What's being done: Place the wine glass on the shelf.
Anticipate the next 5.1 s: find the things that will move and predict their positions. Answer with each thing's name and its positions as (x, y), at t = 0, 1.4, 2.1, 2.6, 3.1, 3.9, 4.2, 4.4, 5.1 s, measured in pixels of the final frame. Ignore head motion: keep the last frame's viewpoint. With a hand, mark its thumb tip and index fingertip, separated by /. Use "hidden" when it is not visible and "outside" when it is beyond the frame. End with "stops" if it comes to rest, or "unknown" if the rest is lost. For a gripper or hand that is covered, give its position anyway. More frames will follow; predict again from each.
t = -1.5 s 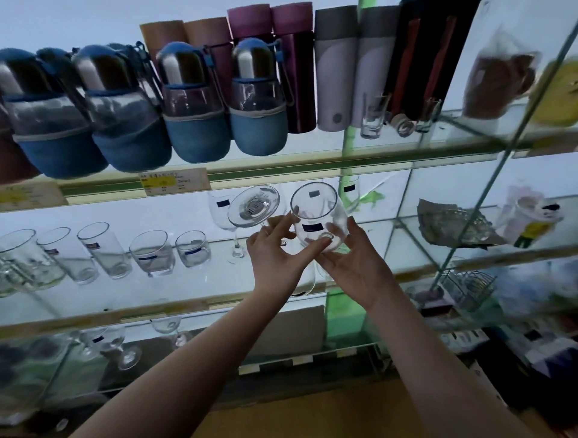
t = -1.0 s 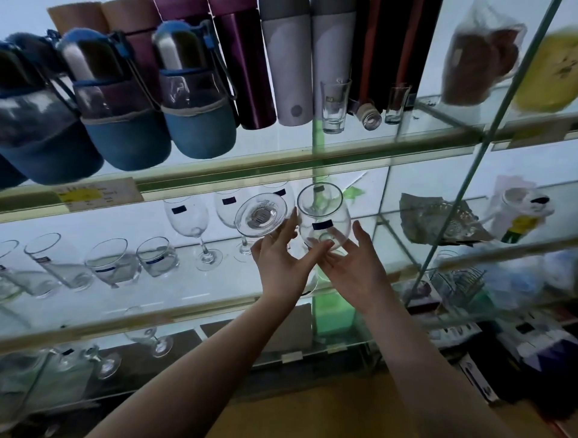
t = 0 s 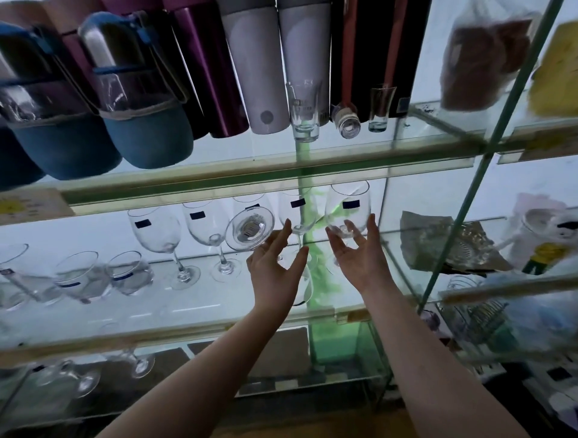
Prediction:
clear wine glass with dark label: (273, 256) (277, 257) (253, 281) (187, 274) (147, 262) (145, 263) (150, 264) (153, 265) (158, 263)
left hand: (308, 247)/(291, 218) (308, 247)/(296, 219) (251, 241)/(234, 236) (163, 253)/(181, 255) (125, 253)/(147, 261) (104, 248)/(127, 261) (112, 249)/(132, 263) (114, 253)/(135, 263) (119, 254)/(137, 262)
right hand: (366, 215)/(342, 219) (331, 250)/(323, 253) (272, 274)/(281, 240) (163, 277)/(195, 224) (88, 264)/(127, 227) (100, 261)/(130, 222) (108, 262)/(139, 221) (114, 263)/(145, 225) (126, 260)/(152, 224)

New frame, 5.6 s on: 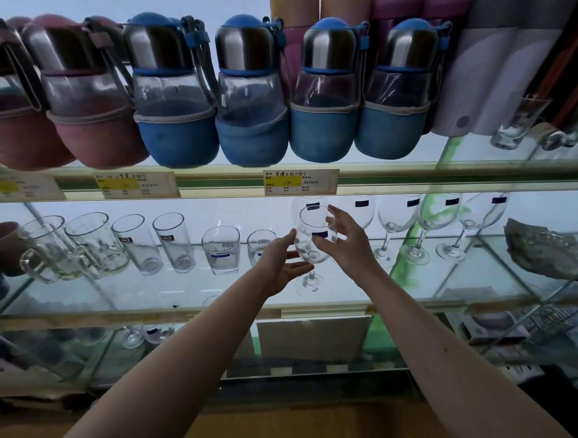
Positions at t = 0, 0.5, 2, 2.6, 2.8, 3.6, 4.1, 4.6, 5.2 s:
clear wine glass with dark label: (218, 321) (218, 321) (218, 321) (218, 321) (218, 321) (218, 321) (220, 319) (193, 354) (138, 416)
clear wine glass with dark label: (158, 334) (158, 334) (158, 334) (158, 334) (158, 334) (158, 334) (164, 329) (142, 372) (46, 421)
left hand: (298, 232)/(306, 241) (297, 233)/(306, 242) (215, 372)/(218, 369) (40, 419)/(60, 407) (64, 410)/(78, 396) (162, 347)/(136, 334) (175, 338)/(157, 321) (152, 388)/(138, 359) outside/(61, 395)
right hand: (312, 237)/(329, 205) (311, 237)/(334, 206) (255, 372)/(262, 338) (75, 415)/(109, 377) (101, 400)/(133, 369) (195, 340)/(227, 328) (202, 325)/(230, 314) (169, 367)/(207, 346) (96, 432)/(158, 393)

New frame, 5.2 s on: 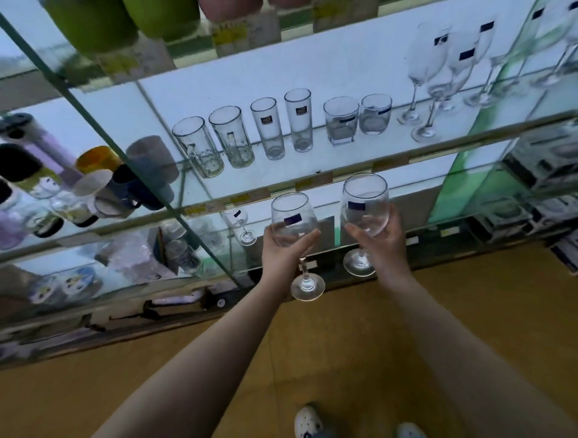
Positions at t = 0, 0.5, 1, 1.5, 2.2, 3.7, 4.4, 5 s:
clear wine glass with dark label: (364, 215) (549, 196) outside outside (543, 45) (493, 62) stops
clear wine glass with dark label: (297, 233) (448, 214) (516, 203) (506, 136) (456, 77) (418, 82) (444, 78) (577, 55)
left hand: (323, 233)/(291, 222) (480, 187)/(440, 197) (560, 158)/(498, 188) (543, 102)/(501, 128) (490, 42)/(444, 72) (438, 54)/(407, 78) (470, 55)/(434, 71) outside/(562, 48)
right hand: (345, 224)/(372, 199) (564, 194)/(535, 178) outside outside (519, 60)/(539, 38) (475, 77)/(489, 59) (487, 98)/(510, 63) outside/(572, 40)

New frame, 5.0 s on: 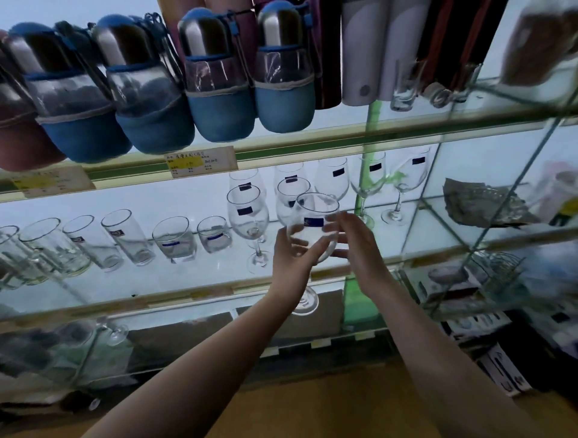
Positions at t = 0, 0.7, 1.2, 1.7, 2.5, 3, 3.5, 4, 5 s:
clear wine glass with dark label: (312, 238) (358, 218) (356, 197) (349, 204) (344, 207) stops
left hand: (329, 237)/(310, 225) (330, 205)/(343, 204) (350, 254)/(344, 241) (349, 256)/(340, 242) (345, 259)/(336, 244) (345, 258)/(334, 245) (348, 258)/(334, 247) (344, 268)/(330, 246) (31, 429)/(24, 405)
right hand: (341, 213)/(325, 217) (343, 223)/(367, 193) (343, 204)/(364, 183) (336, 211)/(358, 187) (332, 213)/(355, 189) (330, 212)/(356, 190) (331, 213)/(356, 190) (338, 238)/(367, 215) (37, 401)/(81, 358)

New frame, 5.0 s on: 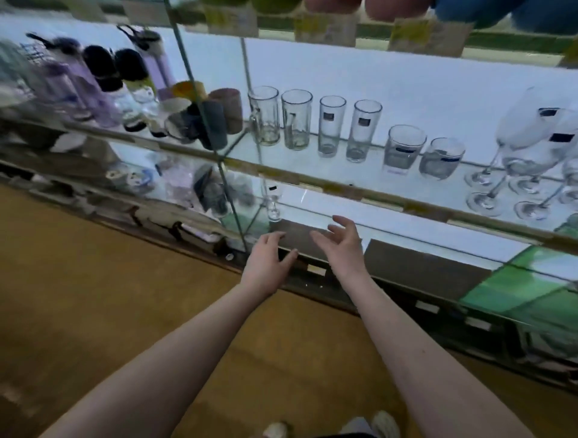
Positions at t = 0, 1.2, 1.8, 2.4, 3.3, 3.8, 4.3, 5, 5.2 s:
clear wine glass with dark label: (273, 197) (273, 197) (273, 197) (275, 210) (291, 207) (537, 315) outside outside outside
left hand: (297, 248)/(284, 230) (246, 206)/(242, 192) (254, 198)/(260, 203) (253, 207)/(264, 213) (263, 170)/(284, 186) (483, 239)/(515, 283) outside outside outside
right hand: (311, 231)/(331, 215) (253, 200)/(275, 195) (259, 200)/(286, 191) (257, 210)/(281, 202) (261, 199)/(314, 193) (499, 293)/outside outside outside outside

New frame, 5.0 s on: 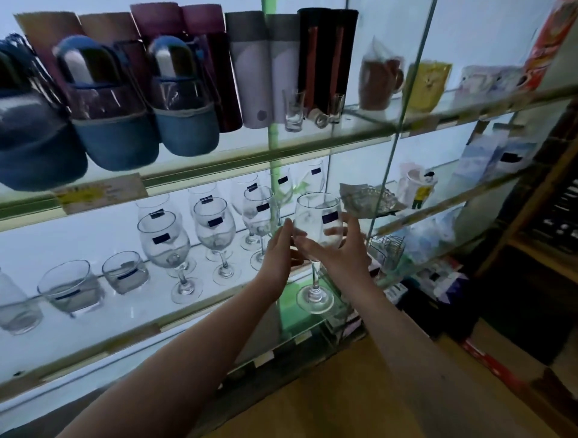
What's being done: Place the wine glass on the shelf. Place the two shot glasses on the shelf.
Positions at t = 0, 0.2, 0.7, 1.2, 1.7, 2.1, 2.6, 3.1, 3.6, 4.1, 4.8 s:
clear wine glass with dark label: (318, 238) (325, 219) (338, 199) (312, 194) (297, 203) (296, 205) (297, 206) (296, 206) (301, 205) stops
left hand: (289, 218)/(306, 238) (294, 205)/(310, 221) (301, 196)/(322, 206) (310, 240)/(301, 230) (307, 240)/(290, 229) (308, 243)/(291, 231) (304, 247)/(290, 238) (306, 250)/(290, 234) (328, 218)/(322, 219) (349, 103)/(347, 99) (326, 113)/(320, 106)
right hand: (299, 236)/(332, 212) (306, 220)/(333, 200) (322, 197)/(337, 183) (298, 202)/(315, 181) (284, 209)/(306, 186) (284, 211)/(305, 188) (289, 203)/(303, 187) (289, 203)/(304, 185) (317, 186)/(327, 178) (360, 99)/(366, 92) (335, 97)/(332, 74)

